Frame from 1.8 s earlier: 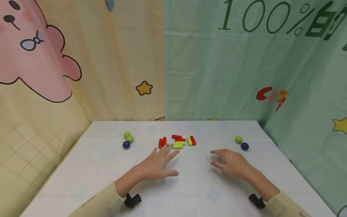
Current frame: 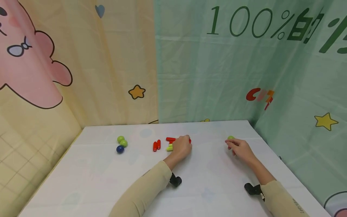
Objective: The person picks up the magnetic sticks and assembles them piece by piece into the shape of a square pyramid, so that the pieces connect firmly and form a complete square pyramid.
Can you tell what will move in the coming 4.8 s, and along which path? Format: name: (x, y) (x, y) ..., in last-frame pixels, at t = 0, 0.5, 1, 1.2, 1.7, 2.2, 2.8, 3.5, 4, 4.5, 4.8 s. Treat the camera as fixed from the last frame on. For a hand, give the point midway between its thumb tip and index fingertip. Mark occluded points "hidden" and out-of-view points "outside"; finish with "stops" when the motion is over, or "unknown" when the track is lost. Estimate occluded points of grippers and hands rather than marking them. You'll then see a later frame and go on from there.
red magnetic stick: (190, 141) (191, 142) (193, 146) (194, 149) (193, 154) (192, 156) (192, 157) (192, 157) (194, 157) (197, 157) (198, 157)
blue magnetic ball: (237, 146) (237, 146) (237, 146) (237, 146) (237, 146) (236, 146) (232, 149) (221, 152) (214, 154) (207, 155) (206, 155)
left hand: (189, 144) (189, 146) (189, 150) (190, 152) (190, 157) (189, 159) (189, 159) (190, 159) (191, 159) (193, 160) (194, 159)
right hand: (226, 143) (233, 142) (237, 140) (238, 140) (237, 144) (236, 146) (232, 150) (221, 152) (213, 154) (206, 156) (204, 156)

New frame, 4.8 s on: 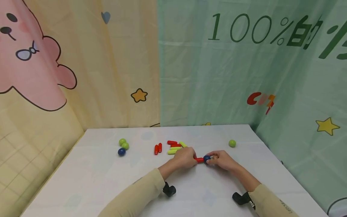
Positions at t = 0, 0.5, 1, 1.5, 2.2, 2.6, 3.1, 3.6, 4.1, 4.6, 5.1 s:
blue magnetic ball: (121, 152) (121, 152) (121, 152) (121, 152) (121, 152) (121, 152) (121, 152) (122, 151) (122, 152) (124, 156) (143, 155)
left hand: (195, 163) (196, 160) (183, 156) (162, 153) (131, 152) (121, 151) (115, 150) (118, 151) (120, 153) (122, 157) (140, 156)

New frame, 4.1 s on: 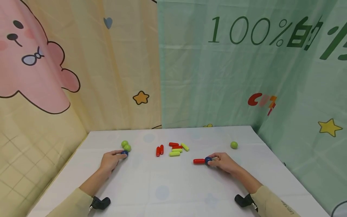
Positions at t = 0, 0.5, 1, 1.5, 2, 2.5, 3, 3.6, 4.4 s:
blue magnetic ball: (125, 154) (127, 158) (145, 157) (160, 160) (171, 162) (180, 163) (189, 163) (190, 163) (198, 173)
left hand: (122, 155) (125, 158) (143, 158) (158, 160) (171, 162) (179, 163) (188, 163) (190, 163) (198, 175)

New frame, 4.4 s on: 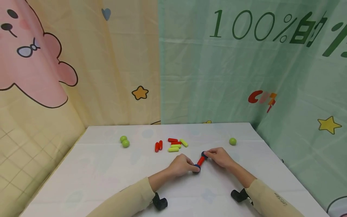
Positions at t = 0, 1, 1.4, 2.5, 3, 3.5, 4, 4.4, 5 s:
blue magnetic ball: (196, 169) (207, 171) stops
yellow-green magnetic stick: (184, 143) (184, 143) (184, 143) (185, 144) (183, 143) (185, 145) (188, 149) (193, 153) (195, 154)
left hand: (196, 171) (205, 174) (194, 157) (185, 146) (183, 145) (184, 145) (187, 151) (192, 155) (194, 156)

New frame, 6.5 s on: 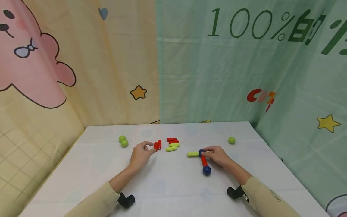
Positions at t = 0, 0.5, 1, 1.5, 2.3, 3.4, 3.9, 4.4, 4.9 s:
green magnetic ball: (124, 143) (124, 143) (124, 143) (125, 142) (128, 144) (142, 145) (153, 149) (162, 153) (172, 155)
left hand: (153, 148) (140, 146) (129, 143) (122, 143) (124, 145) (139, 146) (151, 149) (161, 154) (171, 155)

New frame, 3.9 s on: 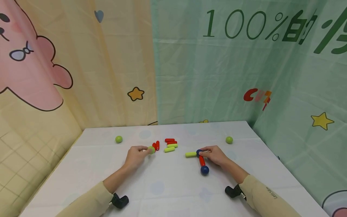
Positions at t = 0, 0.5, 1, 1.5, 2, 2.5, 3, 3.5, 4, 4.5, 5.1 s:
red magnetic stick: (202, 161) (202, 161) (202, 161) (202, 161) (202, 161) (203, 161) (202, 161) (202, 162) (200, 165) (196, 166) (195, 167)
blue magnetic ball: (200, 153) (199, 153) (199, 153) (200, 153) (200, 153) (200, 153) (200, 153) (201, 154) (203, 158) (206, 164) (205, 167)
blue magnetic ball: (205, 170) (205, 170) (205, 170) (205, 171) (205, 170) (205, 170) (205, 170) (204, 172) (195, 174) (187, 169) (185, 167)
yellow-green magnetic stick: (191, 154) (191, 154) (191, 154) (191, 154) (191, 155) (191, 155) (191, 154) (192, 155) (194, 155) (199, 156) (201, 158)
green magnetic ball: (151, 150) (160, 154) (170, 155) (178, 156) (182, 156) (182, 156) (182, 155) (182, 155) (185, 152) (194, 149) (196, 151)
left hand: (149, 150) (159, 155) (169, 156) (178, 157) (182, 157) (181, 156) (198, 170) (202, 174) (195, 176) (188, 171) (187, 168)
right hand: (199, 153) (199, 153) (199, 153) (199, 153) (199, 153) (198, 152) (198, 152) (199, 154) (202, 159) (205, 164) (202, 157)

